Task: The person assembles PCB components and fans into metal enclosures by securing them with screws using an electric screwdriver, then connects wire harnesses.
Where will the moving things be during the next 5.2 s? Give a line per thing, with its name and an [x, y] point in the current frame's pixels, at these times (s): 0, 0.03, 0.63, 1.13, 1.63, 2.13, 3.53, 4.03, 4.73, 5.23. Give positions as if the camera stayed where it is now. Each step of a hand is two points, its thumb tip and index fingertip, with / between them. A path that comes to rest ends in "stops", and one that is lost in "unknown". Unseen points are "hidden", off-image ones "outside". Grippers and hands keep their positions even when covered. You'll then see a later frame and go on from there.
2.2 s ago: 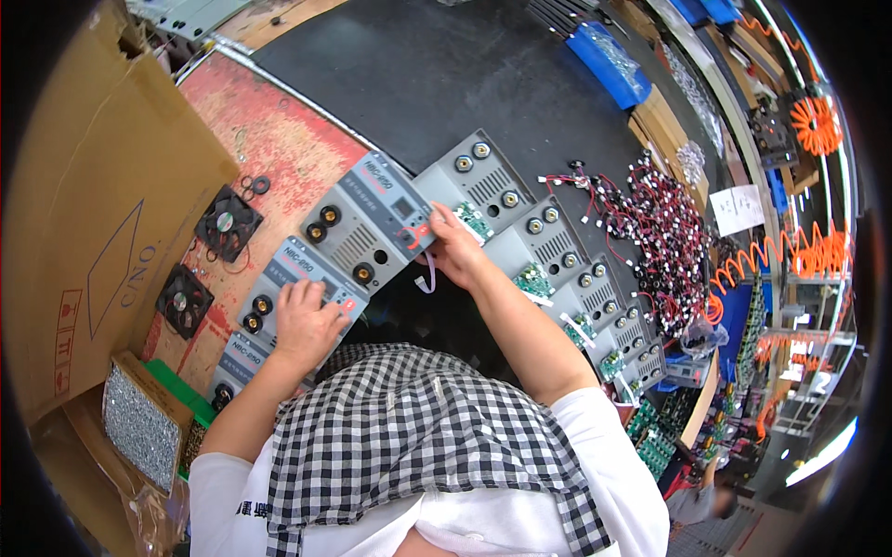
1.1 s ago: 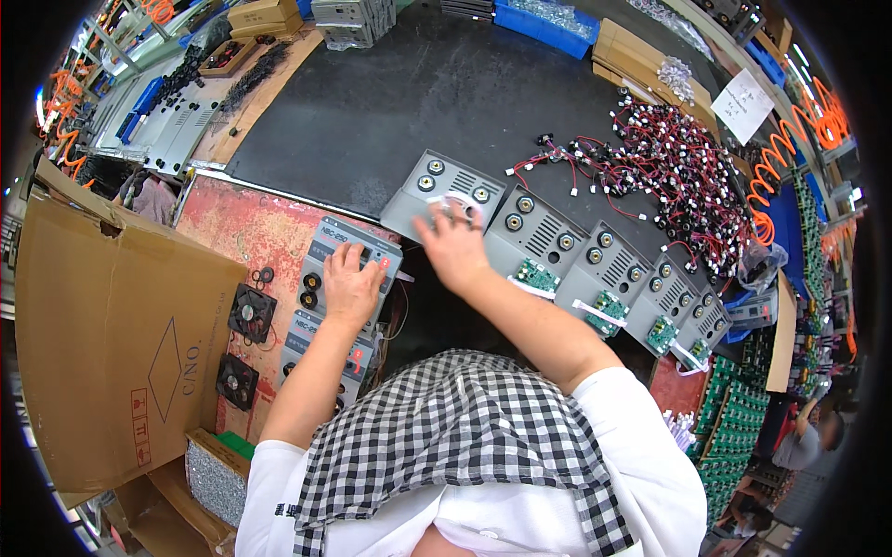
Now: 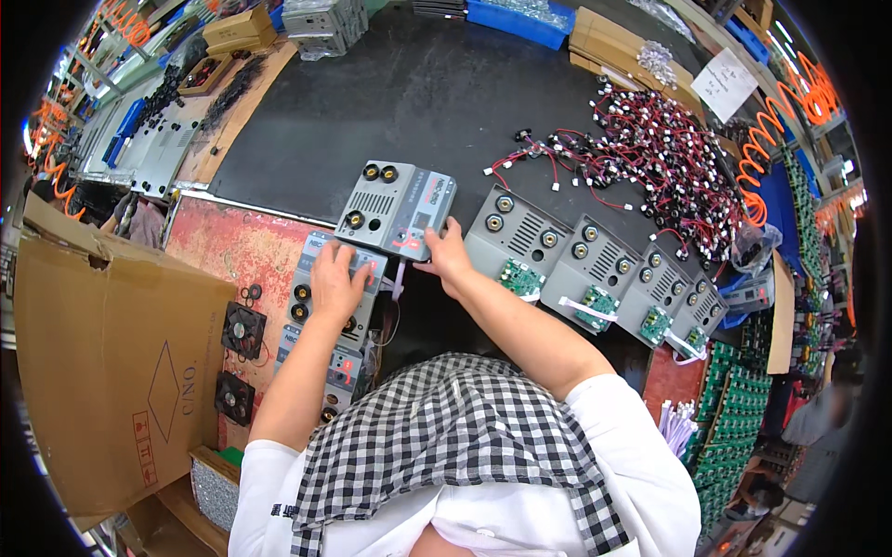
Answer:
gray welder front panel: [514, 245] [514, 245] [510, 249] [519, 237] [490, 239] stops
gray welder front panel: [654, 297] [654, 297] [654, 297] [654, 297] [654, 297] [654, 297] [657, 289] [643, 290] [646, 284] [641, 283]
gray welder front panel: [697, 316] [697, 316] [697, 316] [697, 316] [697, 316] [697, 316] [697, 316] [697, 316] [696, 324] [721, 319]
left hand: [367, 270]/[353, 255] [367, 266]/[354, 251] [399, 235]/[395, 229] [402, 234]/[394, 229] [462, 258]/[459, 235] [497, 273]/[496, 265] [580, 305]/[578, 297] [586, 302]/[581, 294] [642, 321]/[654, 313] [649, 321]/[650, 311]
right hand: [428, 226]/[443, 217] [430, 231]/[449, 219] [507, 303]/[494, 268] [553, 256]/[542, 243] [513, 279]/[534, 262] [581, 321]/[582, 291] [651, 327]/[658, 296] [672, 303]/[662, 294] [668, 354]/[689, 323] [728, 337]/[722, 316]

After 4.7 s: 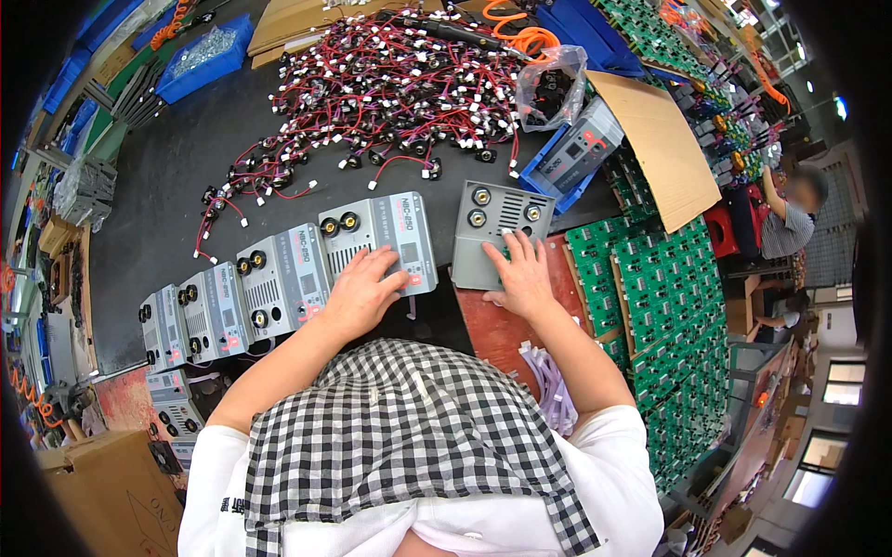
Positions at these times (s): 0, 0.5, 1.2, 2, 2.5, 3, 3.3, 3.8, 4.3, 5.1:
gray welder front panel: [502, 237] [507, 223] [472, 230] stops
handful of black and orange knobs: hidden hidden hidden hidden hidden [559, 81] [529, 107] [361, 338] [377, 339] [466, 312]
left hand: [392, 294]/[400, 277] [408, 285]/[399, 274] [412, 279]/[399, 271] [355, 295]/[346, 285] [325, 328]/[317, 325] [325, 323]/[325, 329] [301, 289]/[338, 292] [360, 292]/[397, 306] [376, 300]/[411, 305] [469, 279]/[484, 289]
right hand: [488, 291]/[485, 244] [531, 240]/[513, 214] [511, 234]/[526, 226] [529, 109]/[534, 98] [524, 87]/[536, 76] [551, 71]/[550, 72] [525, 82]/[522, 83] [355, 351]/[352, 315] [407, 347]/[399, 327] [507, 262]/[512, 249]

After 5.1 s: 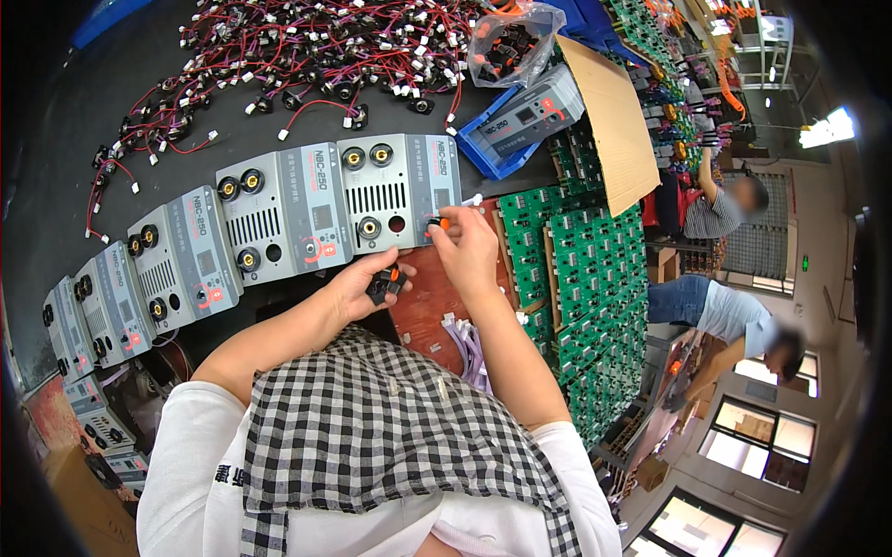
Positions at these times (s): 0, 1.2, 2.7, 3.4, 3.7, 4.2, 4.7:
handful of black and orange knobs: [386, 283] [387, 275] [302, 297] [285, 318] [254, 340] [220, 357] [218, 337]
black knob with orange cap: hidden hidden hidden hidden [263, 336] [226, 328] [208, 292]
left hand: [391, 246]/[407, 256] [385, 229]/[409, 244] [283, 254]/[311, 258] [260, 273]/[304, 282] [230, 298]/[275, 302] [196, 322]/[233, 317] [191, 304]/[221, 296]
right hand: [436, 229]/[444, 216] [430, 230]/[437, 213] [321, 255]/[325, 241] [305, 299]/[295, 279] [273, 341]/[268, 327] [232, 332]/[223, 317] [215, 295]/[214, 278]

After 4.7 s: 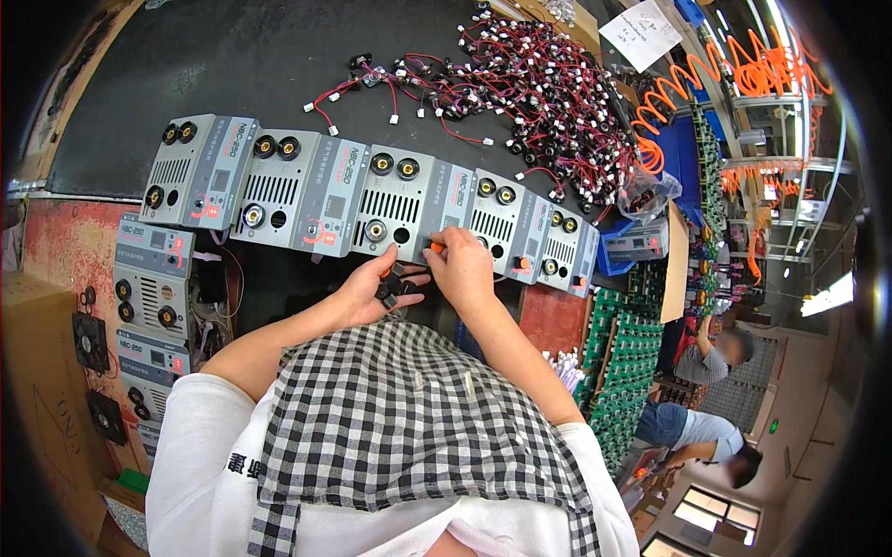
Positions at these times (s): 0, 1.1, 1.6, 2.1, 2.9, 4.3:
handful of black and orange knobs: [394, 287] [394, 285] [364, 312] [339, 319] [291, 270] [239, 299]
black knob with orange cap: hidden hidden hidden [369, 292] [317, 227] [301, 239]
left hand: [392, 245]/[417, 256] [385, 239]/[418, 253] [340, 272]/[380, 279] [318, 278]/[355, 276] [283, 229]/[307, 234] [209, 254]/[255, 247]
right hand: [432, 253]/[442, 240] [429, 251]/[436, 242] [388, 323]/[388, 307] [359, 292]/[358, 279] [320, 235]/[328, 222] [256, 284]/[247, 277]

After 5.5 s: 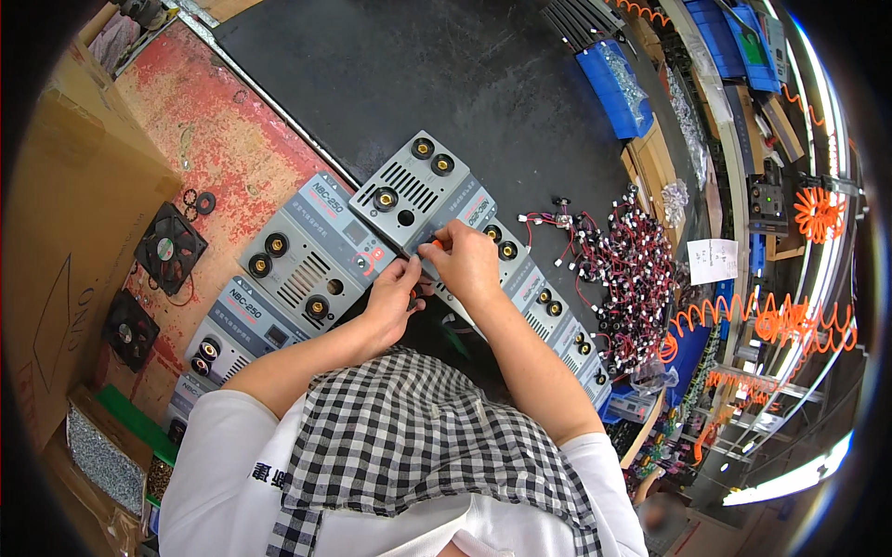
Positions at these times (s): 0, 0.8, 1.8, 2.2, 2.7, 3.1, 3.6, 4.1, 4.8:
handful of black and orange knobs: [418, 290] [415, 296] [363, 315] [360, 308] [358, 307] [356, 307] [351, 299] [356, 347] [313, 373]
black knob with orange cap: hidden hidden [369, 264] [357, 262] [356, 262] [351, 262] [351, 255] [352, 264] [352, 264]
black knob with orange cap: hidden hidden hidden hidden hidden hidden hidden [365, 348] [311, 340]
left hand: [414, 257]/[423, 271] [412, 256]/[423, 271] [342, 289]/[363, 281] [330, 283]/[349, 269] [327, 282]/[354, 268] [326, 284]/[351, 269] [320, 277]/[349, 265] [327, 331]/[360, 319] [292, 360]/[306, 349]
right hand: [426, 250]/[445, 240] [426, 248]/[441, 239] [375, 265]/[370, 251] [364, 262]/[364, 249] [362, 265]/[363, 254] [360, 263]/[362, 252] [358, 256]/[352, 247] [381, 357]/[373, 347] [315, 346]/[308, 339]

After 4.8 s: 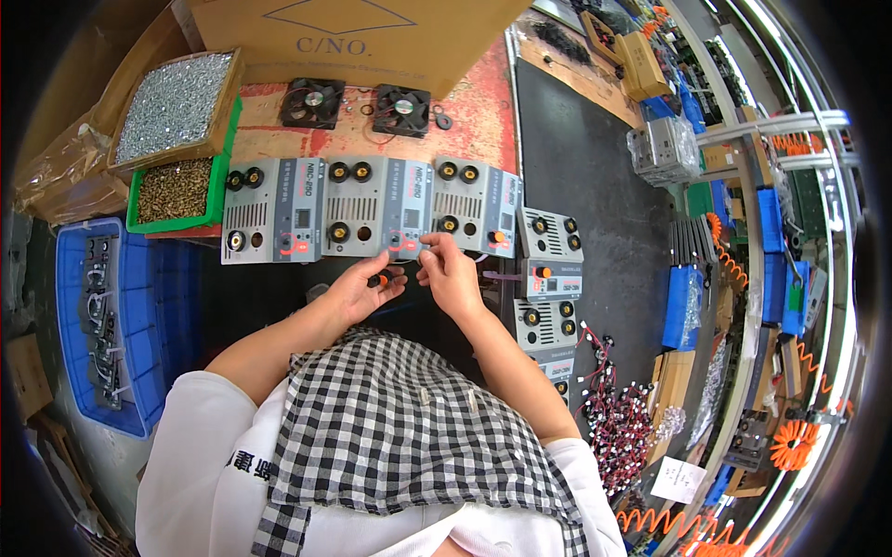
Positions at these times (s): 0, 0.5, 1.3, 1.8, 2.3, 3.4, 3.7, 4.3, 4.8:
handful of black and orange knobs: [379, 280] [374, 266] [375, 263] [376, 264] [375, 262] [361, 270] [352, 276] [357, 278] [339, 271]
black knob with orange cap: [425, 248] [400, 236] [396, 229] stops
left hand: [382, 253]/[393, 261] [371, 239]/[387, 245] [372, 234]/[389, 240] [371, 235]/[386, 236] [373, 234]/[384, 238] [356, 236]/[374, 257] [347, 242]/[367, 263] [352, 242]/[375, 266] [329, 231]/[370, 247]
right hand: [423, 254]/[419, 248] [402, 247]/[407, 234] [398, 239]/[407, 227] [397, 242]/[406, 232] [397, 243]/[404, 232] [510, 236]/[490, 247] [503, 228]/[492, 236] [511, 232]/[490, 242] [352, 286]/[353, 264]

